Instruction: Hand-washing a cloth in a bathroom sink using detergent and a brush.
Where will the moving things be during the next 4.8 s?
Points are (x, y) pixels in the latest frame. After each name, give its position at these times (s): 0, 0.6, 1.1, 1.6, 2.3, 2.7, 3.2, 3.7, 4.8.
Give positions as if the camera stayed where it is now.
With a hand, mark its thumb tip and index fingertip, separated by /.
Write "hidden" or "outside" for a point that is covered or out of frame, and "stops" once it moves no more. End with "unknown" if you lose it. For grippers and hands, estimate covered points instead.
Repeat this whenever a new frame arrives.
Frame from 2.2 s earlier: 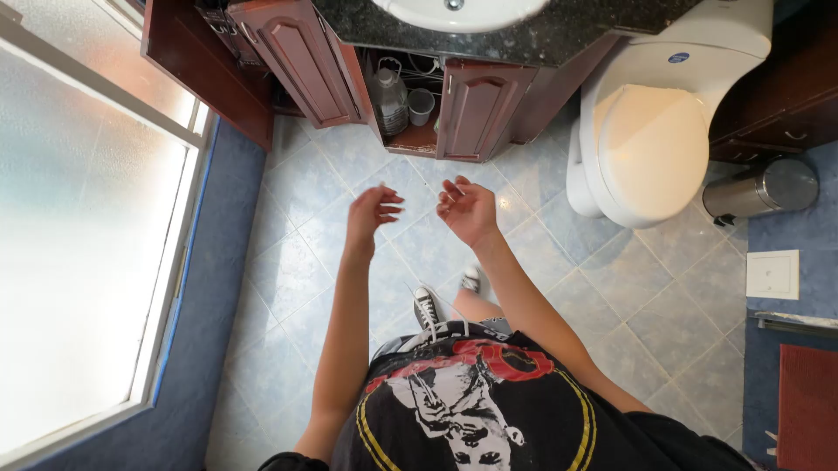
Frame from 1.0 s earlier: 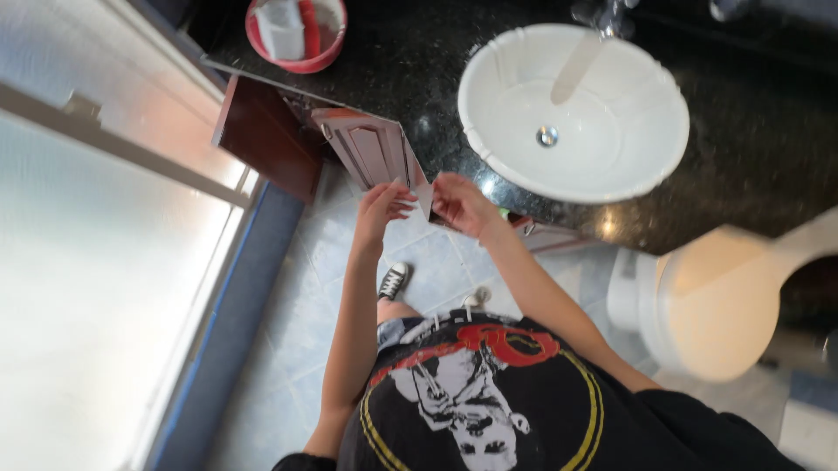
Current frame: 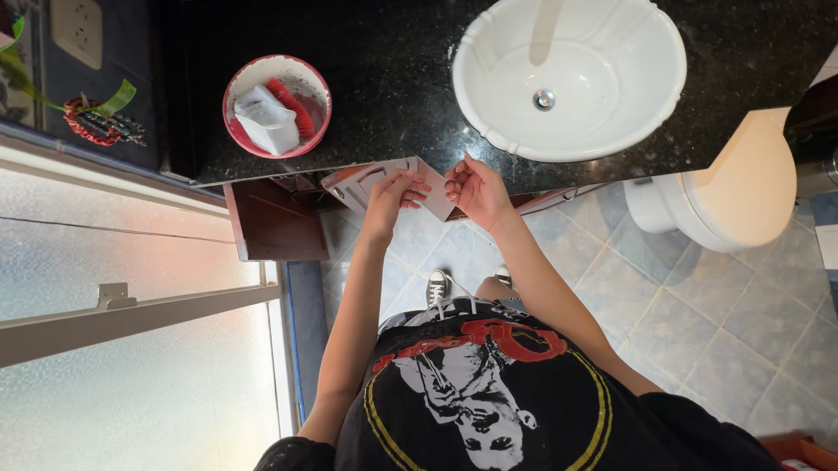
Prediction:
red plastic bowl: (278, 107) (278, 107) (278, 107) (278, 107) (278, 107) (282, 106) (313, 116) (309, 112) (315, 109)
clear plastic container: (267, 123) (267, 123) (267, 123) (267, 123) (267, 123) (267, 123) (267, 123) (297, 125) (398, 109)
left hand: (408, 172)/(421, 180) (353, 153)/(368, 162) (311, 156)/(328, 164) (235, 132)/(238, 136) (258, 143)/(233, 140) (256, 141)/(239, 131) (274, 137)/(268, 132) (281, 144)/(269, 134) (294, 147)/(275, 135)
right hand: (469, 152)/(461, 168) (409, 123)/(407, 139) (356, 126)/(359, 140) (332, 84)/(333, 97) (334, 81)/(335, 96) (345, 90)/(344, 103) (342, 114)/(349, 140) (330, 137)/(330, 147) (411, 126)/(431, 126)

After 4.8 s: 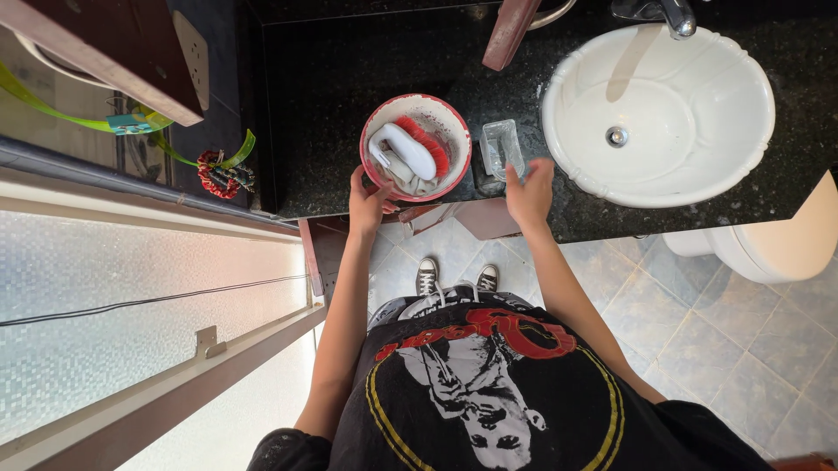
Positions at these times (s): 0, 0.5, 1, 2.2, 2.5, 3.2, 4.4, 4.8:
red plastic bowl: (415, 147) (417, 142) (415, 149) (546, 112) (602, 99) (748, 114) (741, 125) (749, 128)
white scrub brush with red bristles: (410, 148) (406, 144) (418, 123) (707, 102) (740, 114) (824, 170) (830, 140) (830, 140)
white cloth: (406, 181) (406, 181) (406, 181) (406, 181) (406, 181) (406, 181) (406, 181) (643, 148)
left hand: (388, 183)/(363, 167) (401, 192)/(374, 178) (395, 185)/(368, 170) (493, 175)/(451, 150) (537, 160)/(496, 134) (662, 154)/(635, 118) (659, 166)/(629, 131) (667, 173)/(637, 131)
right hand: (510, 165)/(530, 166) (388, 172)/(395, 164) (432, 112)/(428, 132) (683, 90)/(670, 100) (723, 99)/(711, 101) (835, 163)/(829, 161) (718, 138)/(722, 125) (639, 174)/(642, 142)

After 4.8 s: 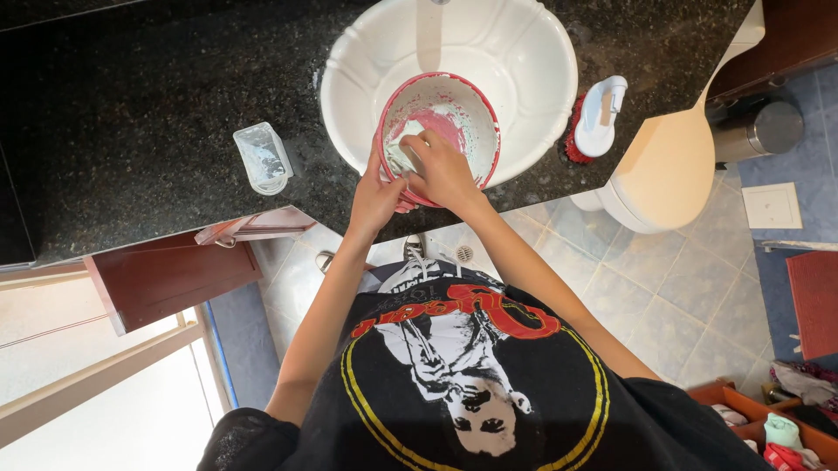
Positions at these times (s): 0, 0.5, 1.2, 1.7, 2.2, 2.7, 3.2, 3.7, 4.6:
red plastic bowl: (439, 136) (406, 135) (392, 121) (387, 134) (390, 135) (370, 140) (333, 139) (342, 159) (488, 97)
white cloth: (409, 148) (452, 125) (514, 122) (576, 28) (578, 55) stops
left hand: (405, 182)/(381, 135) (383, 172)/(350, 139) (361, 178)/(339, 133) (353, 185)/(340, 148) (359, 184)/(327, 151) (335, 189)/(303, 156) (294, 199)/(263, 165) (285, 184)/(270, 155) outside
right hand: (411, 175)/(402, 142) (463, 119)/(473, 97) (540, 123)/(543, 102) (590, 48)/(584, 35) (528, 91)/(527, 81) (433, 145)/(440, 155) (398, 155)/(409, 163) (407, 181)/(413, 198) (515, 138)/(509, 141)

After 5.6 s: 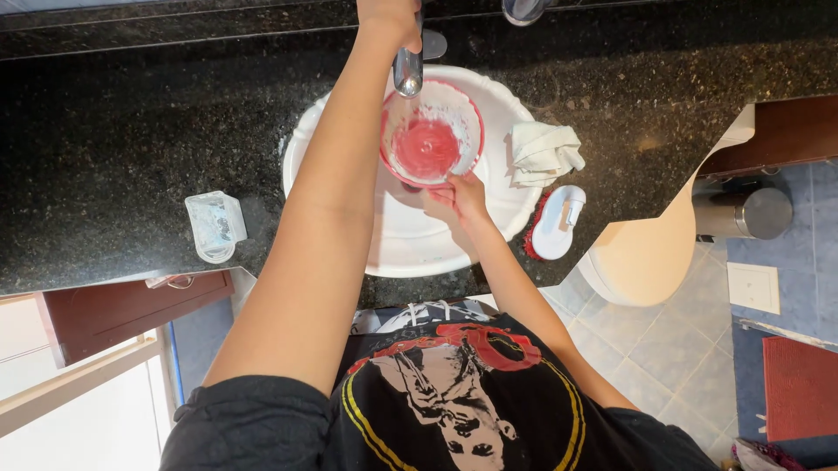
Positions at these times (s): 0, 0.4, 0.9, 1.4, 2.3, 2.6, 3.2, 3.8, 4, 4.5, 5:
red plastic bowl: (431, 132) (429, 152) (432, 157) (437, 163) (413, 179) (417, 169) (429, 173) (437, 161) (429, 161) (442, 153) (442, 161)
left hand: (409, 48)/(407, 26) (406, 51)/(403, 29) (409, 60)/(407, 39) (387, 138)/(363, 104) (365, 205)/(352, 199) (378, 212)/(363, 199) (376, 209)/(360, 198) (365, 216)/(349, 204) (363, 215)/(349, 205) (362, 213)/(350, 203) (369, 192)/(356, 180)
right hand: (450, 172)/(451, 167) (453, 185)/(457, 181) (461, 190)/(459, 183) (469, 198)/(474, 195) (455, 201)/(463, 204) (453, 195)/(462, 200) (471, 196)/(478, 200) (471, 190)/(478, 193) (465, 194)/(468, 198) (485, 185)/(488, 188) (488, 198)/(490, 202)

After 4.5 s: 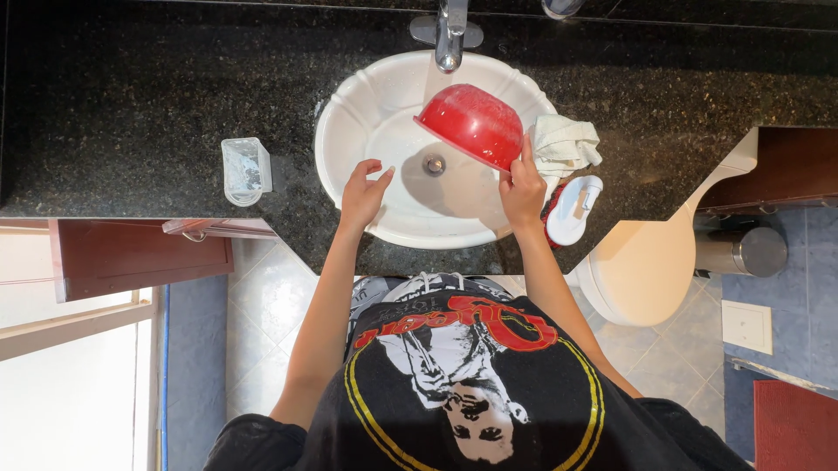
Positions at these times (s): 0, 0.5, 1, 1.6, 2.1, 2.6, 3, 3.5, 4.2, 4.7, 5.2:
red plastic bowl: (471, 127) (471, 134) (463, 146) (450, 135) (463, 136) (446, 139) (447, 136) (446, 134) (455, 140) stops
chrome faucet lever: (454, 13) (454, 13) (457, 14) outside outside stops
left hand: (391, 171)/(379, 165) (400, 152)/(387, 142) (464, 45)/(473, 17) (448, 46)/(458, 22) (449, 29)/(458, 18) (448, 36)/(454, 16) stops
right hand: (509, 162)/(511, 164) (510, 174)/(512, 178) (480, 186)/(475, 185) (462, 177)/(459, 174) (478, 177)/(475, 174) (464, 175)/(463, 173) (458, 170)/(455, 168) (457, 170)/(452, 166) (475, 175)/(473, 170) stops

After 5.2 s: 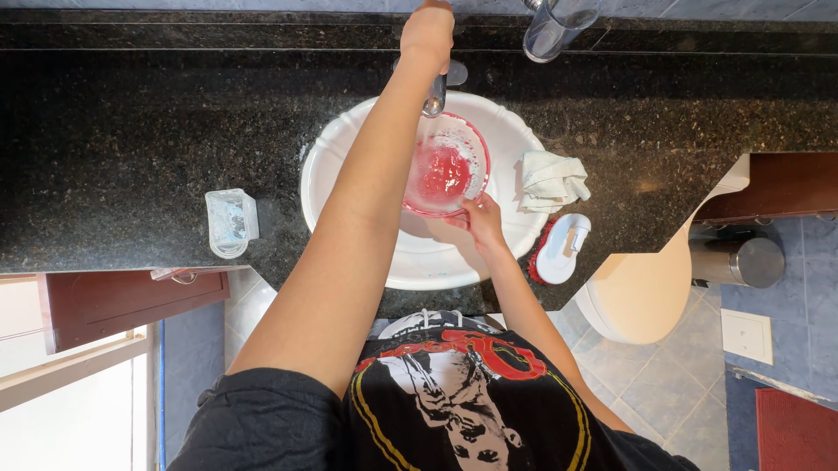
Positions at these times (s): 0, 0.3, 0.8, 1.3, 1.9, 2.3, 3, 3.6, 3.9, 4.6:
chrome faucet lever: (436, 5) (437, 4) (443, 39) (442, 34) (439, 33) (437, 32) (445, 21) hidden hidden hidden
left hand: (436, 64)/(441, 51) (439, 64)/(441, 49) (442, 69)/(438, 70) (436, 65)/(442, 60) (438, 59)/(443, 60) (438, 60)/(445, 58) (438, 53)/(447, 48) (442, 53)/(453, 46) (440, 52)/(451, 45) (432, 52)/(444, 45)
right hand: (464, 199)/(463, 194) (453, 199)/(452, 194) (464, 199)/(464, 192) (473, 201)/(471, 193) (477, 210)/(481, 210) (475, 207)/(479, 207) (462, 212)/(457, 204) (460, 211)/(462, 203) (462, 210)/(463, 205) (465, 202)/(468, 199)

